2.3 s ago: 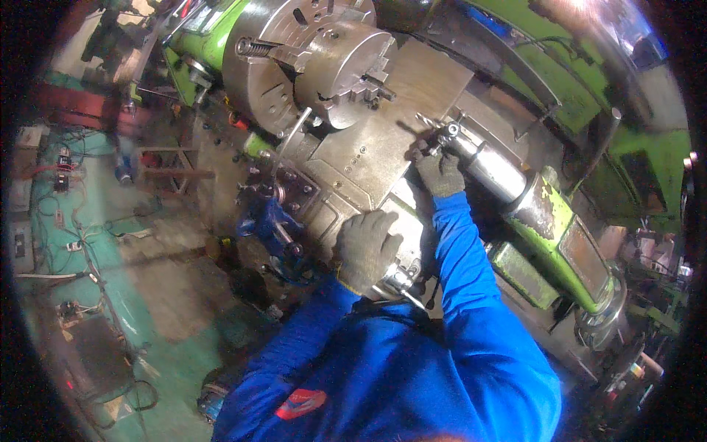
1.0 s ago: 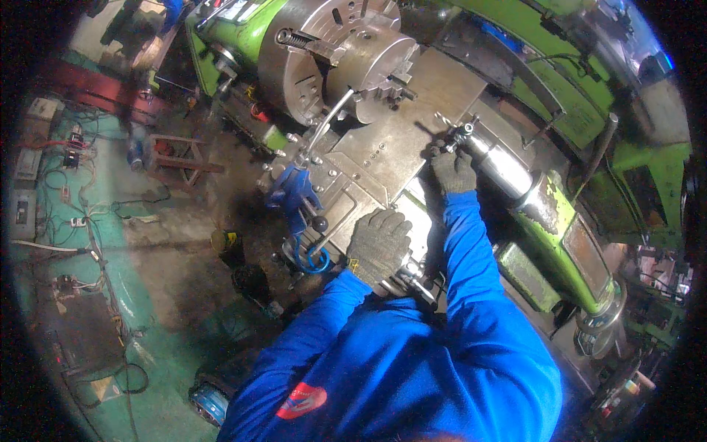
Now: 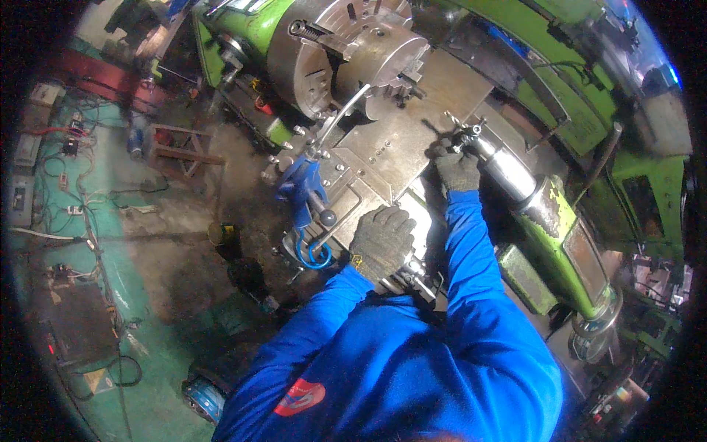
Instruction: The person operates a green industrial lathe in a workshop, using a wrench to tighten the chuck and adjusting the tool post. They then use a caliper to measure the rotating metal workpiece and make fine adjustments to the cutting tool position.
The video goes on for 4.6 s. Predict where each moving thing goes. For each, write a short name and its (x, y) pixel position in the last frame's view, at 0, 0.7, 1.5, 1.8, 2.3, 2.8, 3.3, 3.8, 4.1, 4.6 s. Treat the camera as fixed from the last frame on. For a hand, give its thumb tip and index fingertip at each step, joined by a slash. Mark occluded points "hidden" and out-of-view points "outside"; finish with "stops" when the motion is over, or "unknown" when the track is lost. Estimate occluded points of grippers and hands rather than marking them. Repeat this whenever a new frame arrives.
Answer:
left hand: (411, 242)/(413, 225) (410, 240)/(412, 224) (410, 234)/(411, 221) (446, 140)/(434, 131) (462, 114)/(456, 109) (462, 115)/(460, 112) (463, 115)/(461, 112) (448, 152)/(442, 142) (432, 200)/(428, 184) (441, 208)/(441, 196)
right hand: (437, 155)/(442, 146) (445, 162)/(444, 150) (454, 169)/(451, 164) (504, 134)/(506, 114) (487, 132)/(489, 117) (482, 141)/(485, 125) (484, 140)/(487, 124) (473, 134)/(484, 127) (477, 134)/(484, 128) (483, 133)/(495, 125)

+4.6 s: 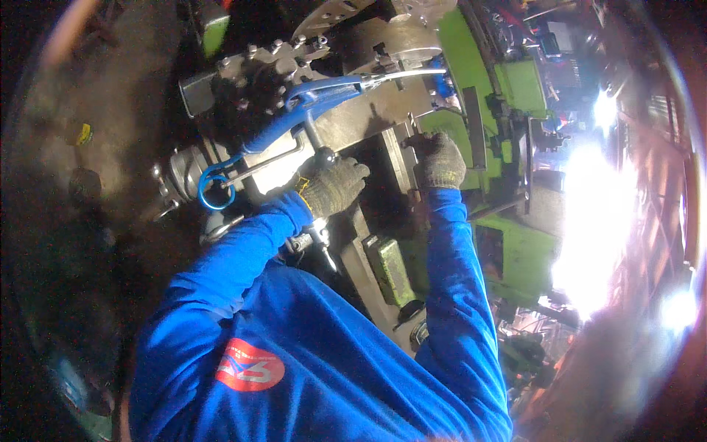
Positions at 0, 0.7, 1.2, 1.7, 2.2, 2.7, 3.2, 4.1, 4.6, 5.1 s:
left hand: (362, 188)/(365, 178) (358, 188)/(361, 179) (358, 192)/(362, 184) (357, 193)/(354, 188) (356, 191)/(354, 185) (358, 192)/(355, 188) (357, 193)/(353, 190) (360, 191)/(357, 188) (358, 192)/(355, 186) (345, 193)/(339, 189)
right hand: (424, 145)/(434, 144) (437, 148)/(439, 139) (423, 163)/(416, 146) (421, 148)/(421, 144) (426, 162)/(419, 143) (425, 160)/(417, 145) (420, 156)/(419, 145) (420, 145)/(426, 148) (420, 150)/(424, 144) (424, 141)/(428, 141)

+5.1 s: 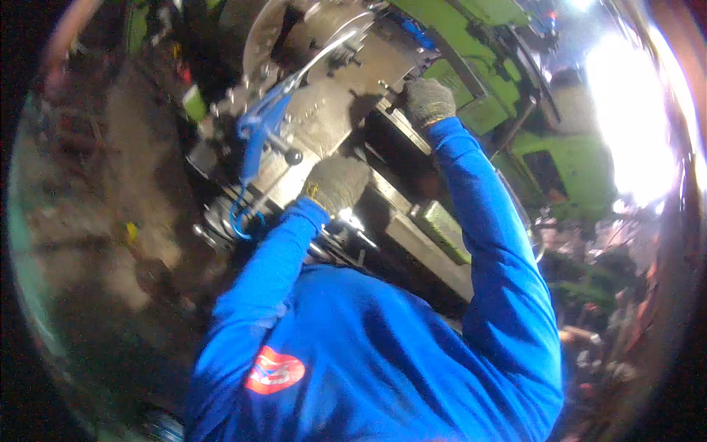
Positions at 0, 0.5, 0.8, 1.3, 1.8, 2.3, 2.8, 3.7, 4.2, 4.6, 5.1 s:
hex-head clamping bolt: (390, 108) (390, 108) (368, 113) (352, 119) (360, 118) (358, 119) (353, 120) (360, 117) (371, 115) (380, 122) (381, 120)
left hand: (359, 178)/(354, 177) (345, 198)/(341, 189) (337, 200)/(332, 196) (357, 185)/(346, 173) (337, 170)/(320, 159) (331, 177)/(321, 172) (333, 184)/(324, 176) (328, 191)/(324, 185) (347, 196)/(341, 191) (362, 172)/(360, 156) (383, 98)/(379, 87)
right hand: (407, 98)/(412, 96) (391, 131)/(383, 127) (352, 126)/(347, 119) (339, 123)/(335, 115) (347, 128)/(341, 118) (348, 120)/(345, 115) (348, 123)/(343, 117) (347, 121)/(343, 117) (361, 117)/(355, 112) (371, 131)/(377, 127) (371, 131)/(374, 130)

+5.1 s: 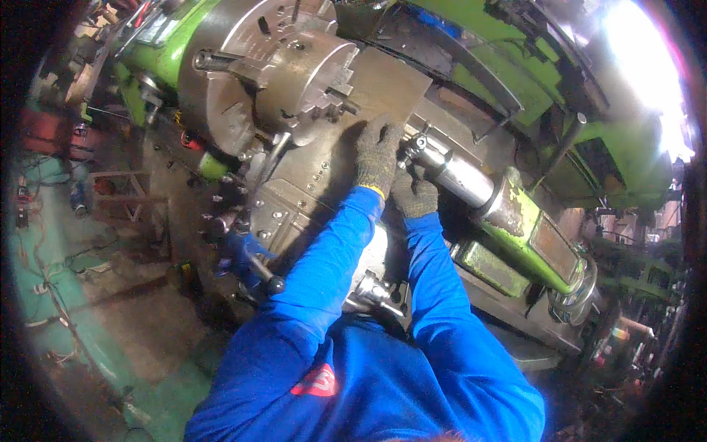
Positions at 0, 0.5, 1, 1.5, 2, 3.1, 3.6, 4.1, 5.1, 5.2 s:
hex-head clamping bolt: (402, 164) (401, 170) (405, 171) (418, 161) (420, 172) (419, 182) (415, 179) (425, 185) (432, 194) (429, 190)
left hand: (400, 136)/(394, 122) (403, 135)/(396, 129) (403, 143)/(396, 132) (401, 131)/(408, 124) (410, 135)/(410, 133) (404, 140)/(407, 134) (403, 138)/(408, 134) (401, 143)/(413, 136) stops
right hand: (397, 172)/(403, 167) (386, 175)/(392, 164) (393, 174)/(397, 162) (400, 169)/(408, 160) (425, 169)/(414, 153) (411, 171)/(412, 155) (386, 169)/(392, 153) (391, 176)/(403, 165) (442, 182)/(443, 170) (443, 178)/(434, 168)

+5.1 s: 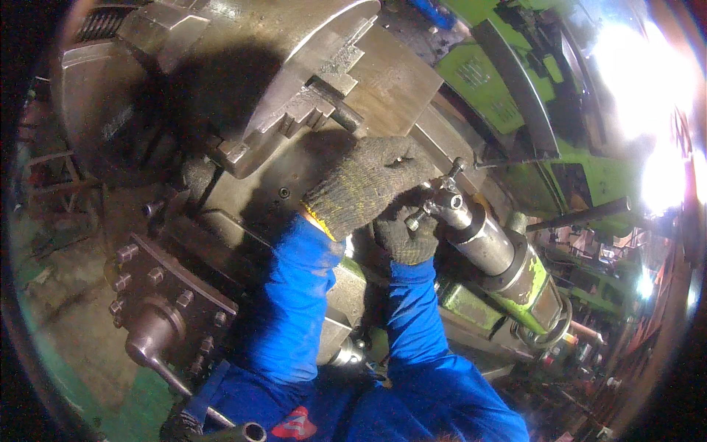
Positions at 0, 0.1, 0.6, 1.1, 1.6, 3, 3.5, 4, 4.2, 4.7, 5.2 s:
hex-head clamping bolt: (413, 222) (411, 219) (408, 219) (411, 219) (420, 208) (422, 205) (423, 207) (412, 218) (424, 209) (424, 208) (407, 223)
right hand: (428, 209)/(430, 195) (431, 206)/(422, 193) (396, 208)/(382, 200) (440, 267)/(422, 264) (415, 205)/(391, 203) (402, 212)/(389, 212) (388, 214)/(392, 205) (404, 221)/(390, 220) (401, 210)/(392, 215) (408, 208)/(393, 207) (419, 209)/(394, 220)

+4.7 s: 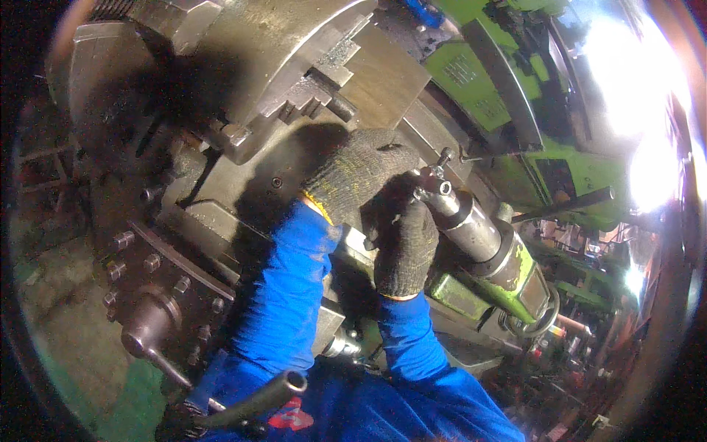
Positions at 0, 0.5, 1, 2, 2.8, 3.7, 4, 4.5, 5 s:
hex-head clamping bolt: (415, 198) (398, 212) (400, 217) (415, 197) (414, 196) (405, 205) stops
right hand: (400, 198)/(384, 197) (411, 199)/(385, 210) (418, 200)/(388, 191) (392, 208)/(393, 186) (402, 200)/(386, 204) (438, 144)/(443, 147) (440, 148)/(440, 151) (443, 147)/(441, 146) (442, 143)/(439, 152)

